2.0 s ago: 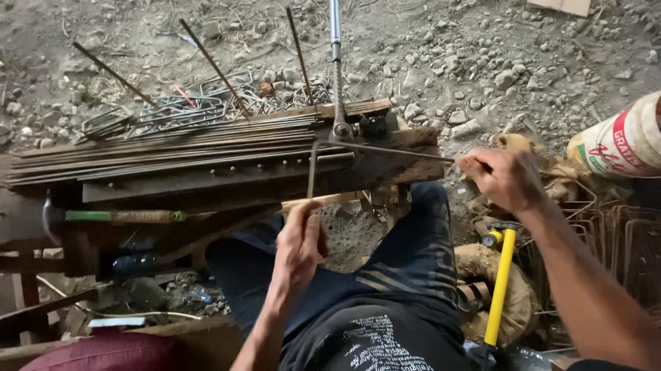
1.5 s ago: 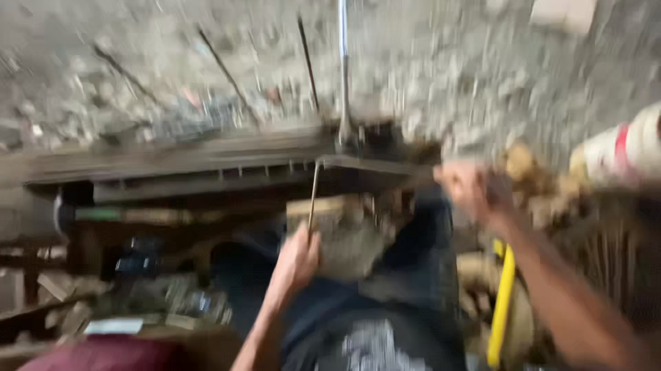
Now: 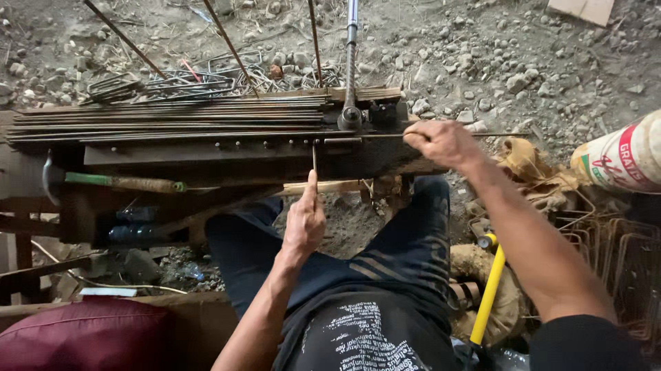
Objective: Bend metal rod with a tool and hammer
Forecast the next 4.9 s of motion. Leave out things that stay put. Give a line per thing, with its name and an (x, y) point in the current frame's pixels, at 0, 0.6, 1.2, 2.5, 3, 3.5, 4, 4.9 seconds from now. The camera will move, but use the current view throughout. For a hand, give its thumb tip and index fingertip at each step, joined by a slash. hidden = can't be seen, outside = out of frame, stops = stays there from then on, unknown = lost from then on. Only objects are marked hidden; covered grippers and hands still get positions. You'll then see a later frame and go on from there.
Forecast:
thin bent steel rod: (367, 136) (367, 137) (364, 138) (369, 138) (362, 140) (358, 135) (363, 140) (365, 152)
long metal bending lever: (351, 41) (351, 41) (351, 41) (357, 38) (451, 72) (465, 82) (492, 141) (494, 209)
left hand: (317, 199)/(315, 172) (318, 198)/(315, 172) (309, 204)/(309, 176) (321, 198)/(314, 169) (320, 198)/(313, 172) (317, 224)/(311, 175) stops
right hand: (408, 142)/(406, 139) (406, 138)/(404, 138) (407, 143)/(410, 144) (367, 72)/(357, 76) (462, 68)/(467, 72) (480, 78)/(472, 83) (494, 149)/(499, 150) (475, 216)/(490, 223)

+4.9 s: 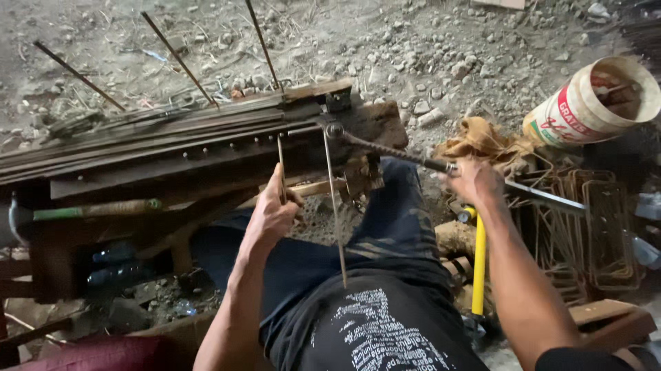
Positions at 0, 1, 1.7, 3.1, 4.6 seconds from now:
thin bent steel rod: (325, 134) (323, 132) (317, 119) (294, 105) (262, 125)
long metal bending lever: (454, 169) (456, 153) (291, 33) stops
left hand: (294, 208)/(283, 166) (303, 214)/(300, 194) (265, 102)/(267, 103) (242, 70)/(247, 65) (247, 177)/(253, 163)
right hand: (439, 179)/(454, 183) (445, 160)/(454, 159) (341, 75)/(344, 91) outside (409, 68)/(394, 74)

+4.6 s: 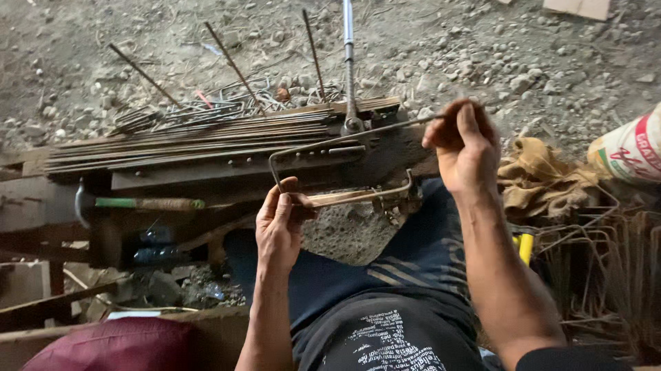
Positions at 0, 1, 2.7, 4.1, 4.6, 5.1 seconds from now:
thin bent steel rod: (305, 147) (272, 162) (274, 163) (273, 171) stops
long metal bending lever: (349, 54) (349, 54) (459, 83) (500, 150) (505, 174) (503, 204)
left hand: (284, 195)/(292, 181) (275, 194)/(271, 174) (277, 193)/(270, 174) (367, 190)/(363, 193) stops
right hand: (467, 104)/(450, 108) (401, 136)/(395, 142) (467, 78)/(473, 86) (511, 158)/(513, 159) (503, 182)/(517, 188) (502, 215)/(514, 218)

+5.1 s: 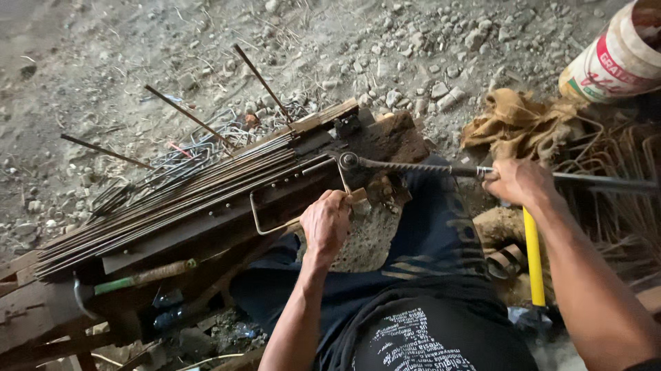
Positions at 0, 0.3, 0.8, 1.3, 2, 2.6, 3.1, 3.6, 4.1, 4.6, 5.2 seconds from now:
thin bent steel rod: (254, 209) (255, 210) (255, 213) (259, 83) (273, 161) (288, 199) (286, 182) (277, 201) (270, 139) (280, 123) (254, 145)
long metal bending lever: (483, 172) (479, 164) (469, 128) (403, 60) (281, 73) stops
left hand: (348, 198)/(348, 204) (349, 199)/(348, 204) (349, 203)/(349, 199) (258, 121)/(265, 109) (298, 153)/(302, 145) (279, 171)/(283, 161) (249, 184)/(275, 205) (232, 176)/(258, 197) (224, 151)/(250, 162) (256, 129)/(266, 137) (222, 155)/(241, 164)
right hand: (486, 182)/(499, 181) (485, 172)/(495, 175) (480, 128)/(477, 129) (347, 148)/(348, 110) (281, 165)/(284, 155) (241, 178)/(267, 173) (297, 146)/(325, 151) (310, 203)/(316, 190) (309, 131)/(301, 121) (286, 137)/(290, 96) (278, 147)/(276, 135)

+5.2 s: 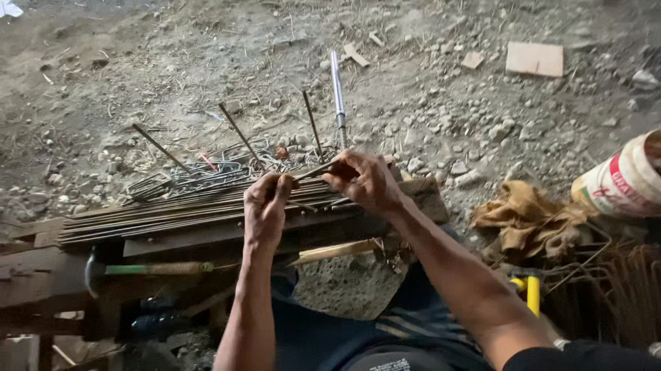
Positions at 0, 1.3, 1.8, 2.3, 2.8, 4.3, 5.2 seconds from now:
thin bent steel rod: (312, 173) (344, 200) (340, 207) (346, 219) (354, 220) (357, 247) (347, 242)
left hand: (286, 174)/(297, 186) (306, 166)/(328, 188) (307, 167)/(323, 192) (299, 205)/(327, 218) (339, 219)/(332, 228) (346, 292)/(350, 268) (388, 278)/(349, 240)
right hand: (329, 180)/(330, 170) (358, 206)/(383, 210) (361, 199)/(380, 204) (376, 219)/(372, 209) (367, 224)/(369, 220) (391, 200)/(385, 199) (370, 204)/(368, 201)

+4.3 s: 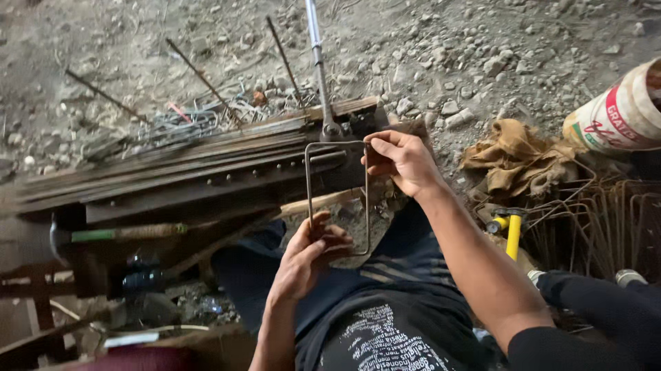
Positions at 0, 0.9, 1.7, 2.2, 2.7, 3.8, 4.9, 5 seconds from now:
thin bent steel rod: (337, 196) (328, 190) (327, 185) (325, 184) (327, 187) (330, 204) (321, 166) (290, 176)
long metal bending lever: (318, 57) (318, 57) (318, 52) (376, 65) (427, 81) (480, 231) (479, 160) (482, 158)
left hand: (327, 243)/(330, 218) (371, 226)/(329, 188) (366, 231)/(350, 185) (367, 234)/(349, 187) (368, 230)/(347, 189) (365, 231)/(354, 210) (316, 194)/(325, 195) (264, 198)/(264, 201)
right hand: (374, 143)/(368, 141) (352, 147)/(351, 145) (336, 93)/(305, 85) (375, 67)/(375, 75) (426, 81)/(436, 77) (456, 235)/(483, 247) (485, 158)/(488, 161) (482, 161)/(485, 161)

